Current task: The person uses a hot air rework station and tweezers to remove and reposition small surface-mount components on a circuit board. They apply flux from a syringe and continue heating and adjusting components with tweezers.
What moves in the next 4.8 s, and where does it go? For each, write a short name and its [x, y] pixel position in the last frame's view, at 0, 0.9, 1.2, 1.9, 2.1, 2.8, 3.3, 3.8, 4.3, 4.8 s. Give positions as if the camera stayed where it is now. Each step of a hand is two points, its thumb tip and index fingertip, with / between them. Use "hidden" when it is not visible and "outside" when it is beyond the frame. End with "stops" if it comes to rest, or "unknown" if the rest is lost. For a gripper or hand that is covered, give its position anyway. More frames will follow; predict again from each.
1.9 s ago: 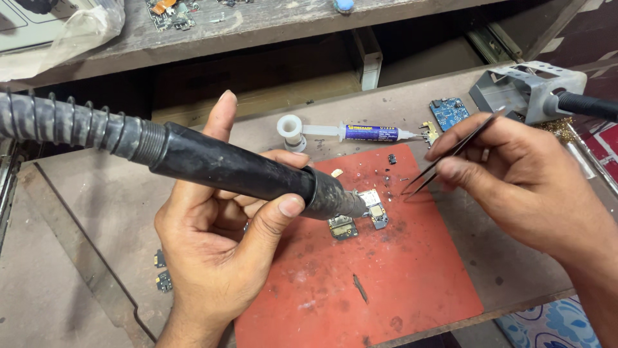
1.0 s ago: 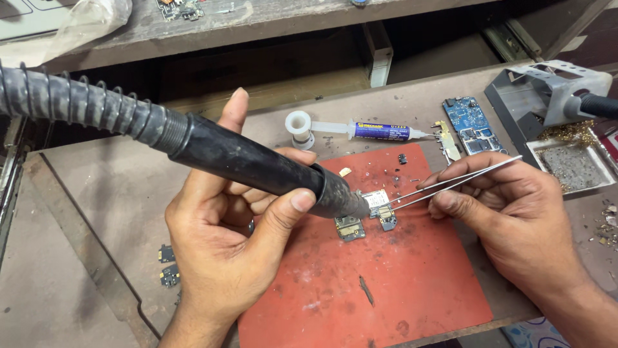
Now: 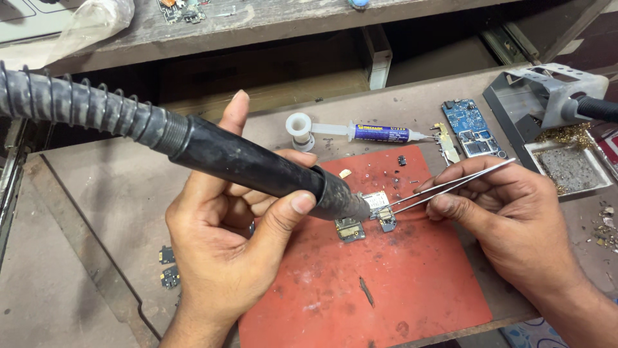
black hot air gun: [253, 168] [249, 167] [248, 165] [256, 169] [258, 170] [257, 168] [266, 173] [258, 170] [261, 171] [256, 167]
left hand: [304, 194]/[238, 102] [300, 193]/[235, 104] [297, 193]/[232, 104] [304, 195]/[239, 104] [305, 198]/[243, 105] [306, 196]/[243, 103] [313, 199]/[251, 105] [308, 196]/[244, 106] [309, 200]/[247, 108] [306, 194]/[244, 102]

